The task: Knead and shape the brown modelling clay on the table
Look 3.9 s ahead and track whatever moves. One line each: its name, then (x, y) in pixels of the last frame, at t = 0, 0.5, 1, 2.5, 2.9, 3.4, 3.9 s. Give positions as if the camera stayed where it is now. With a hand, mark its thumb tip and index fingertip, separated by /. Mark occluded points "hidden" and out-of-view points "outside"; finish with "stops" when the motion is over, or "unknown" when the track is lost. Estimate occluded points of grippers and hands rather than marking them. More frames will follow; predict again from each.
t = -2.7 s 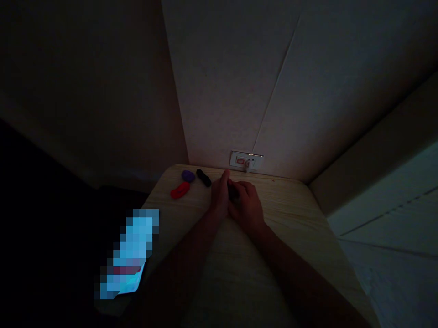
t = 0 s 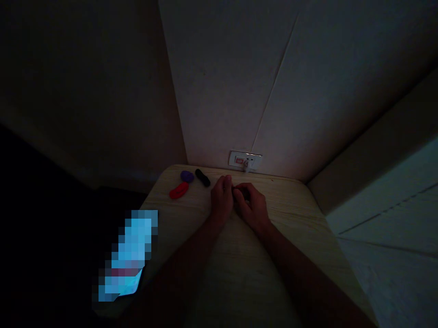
large piece of brown modelling clay: (236, 192) (238, 186) (242, 185) (237, 185) (235, 187) (234, 188) (245, 191)
left hand: (229, 175)/(232, 188) (229, 172)/(233, 181) (237, 176)/(238, 183) (239, 180)/(233, 178) (236, 180)/(231, 182) (236, 179)/(232, 181) (248, 198)/(249, 185)
right hand: (235, 191)/(235, 189) (247, 183)/(242, 189) (250, 184)/(242, 176) (237, 190)/(241, 182) (237, 196)/(237, 185) (240, 189)/(241, 187) (247, 192)/(245, 187)

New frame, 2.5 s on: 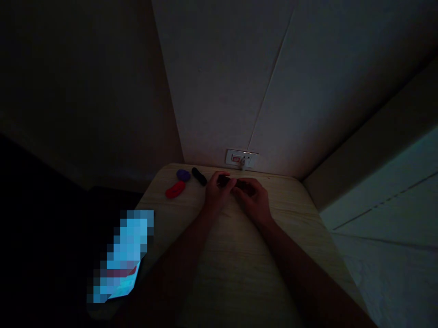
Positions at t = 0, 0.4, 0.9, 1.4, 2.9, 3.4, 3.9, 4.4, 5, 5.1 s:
large piece of brown modelling clay: (234, 183) (232, 186) (231, 186) (242, 190) (224, 184) (224, 184) (223, 184) (202, 185) (199, 190) (198, 190)
left hand: (236, 179)/(230, 176) (233, 178)/(228, 180) (233, 177)/(229, 180) (244, 196)/(246, 183) (228, 184)/(229, 186) (228, 179)/(230, 179) (230, 177)/(226, 188) (202, 185)/(205, 178) (213, 184)/(208, 178) (213, 178)/(208, 172)
right hand: (234, 188)/(238, 180) (234, 194)/(234, 184) (237, 188)/(237, 185) (243, 190)/(242, 186) (256, 187)/(258, 186) (252, 185)/(250, 183) (249, 178)/(252, 195) (247, 182)/(240, 186) (246, 180)/(241, 190) (244, 180)/(242, 180)

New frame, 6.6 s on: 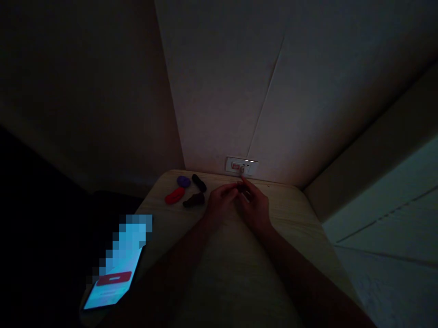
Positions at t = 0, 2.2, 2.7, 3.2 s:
left hand: (238, 190)/(238, 185) (260, 147)/(277, 135) (268, 147)/(285, 131) (265, 149)/(286, 129)
right hand: (238, 193)/(238, 179) (254, 154)/(250, 117) (280, 170)/(259, 104) (268, 191)/(257, 100)

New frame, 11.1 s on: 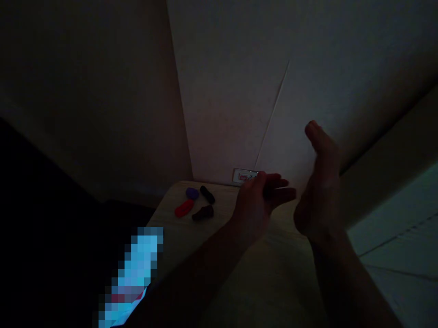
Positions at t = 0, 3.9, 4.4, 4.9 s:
small piece of brown modelling clay: (267, 192) hidden (260, 189) (263, 180)
left hand: (263, 173)/(276, 179) (316, 194)/(333, 200) (248, 170)/(266, 167) (265, 169)/(270, 165)
right hand: (323, 184)/(307, 127) (309, 213)/(282, 141) (310, 185)/(269, 141) (264, 187)/(258, 169)

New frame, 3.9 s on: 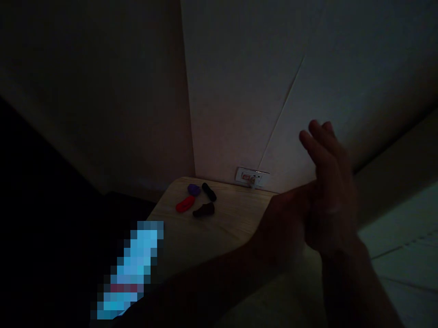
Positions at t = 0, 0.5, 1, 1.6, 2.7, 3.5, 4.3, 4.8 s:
small piece of brown modelling clay: hidden (268, 186) (273, 177) (291, 158) (289, 159) (289, 165) (286, 166) (292, 168)
left hand: (334, 193)/(353, 200) (256, 166)/(276, 163) (275, 165)/(282, 160) (294, 159)/(297, 149) (297, 162)/(288, 153) (287, 158)/(284, 154) (282, 150)/(284, 161) (297, 169)/(298, 168)
right hand: (334, 212)/(303, 131) (331, 182)/(283, 134) (273, 183)/(268, 164) (297, 168)/(298, 148) (292, 168)/(300, 160) (295, 161)/(292, 162) (293, 163)/(292, 155) (295, 164)/(294, 167)

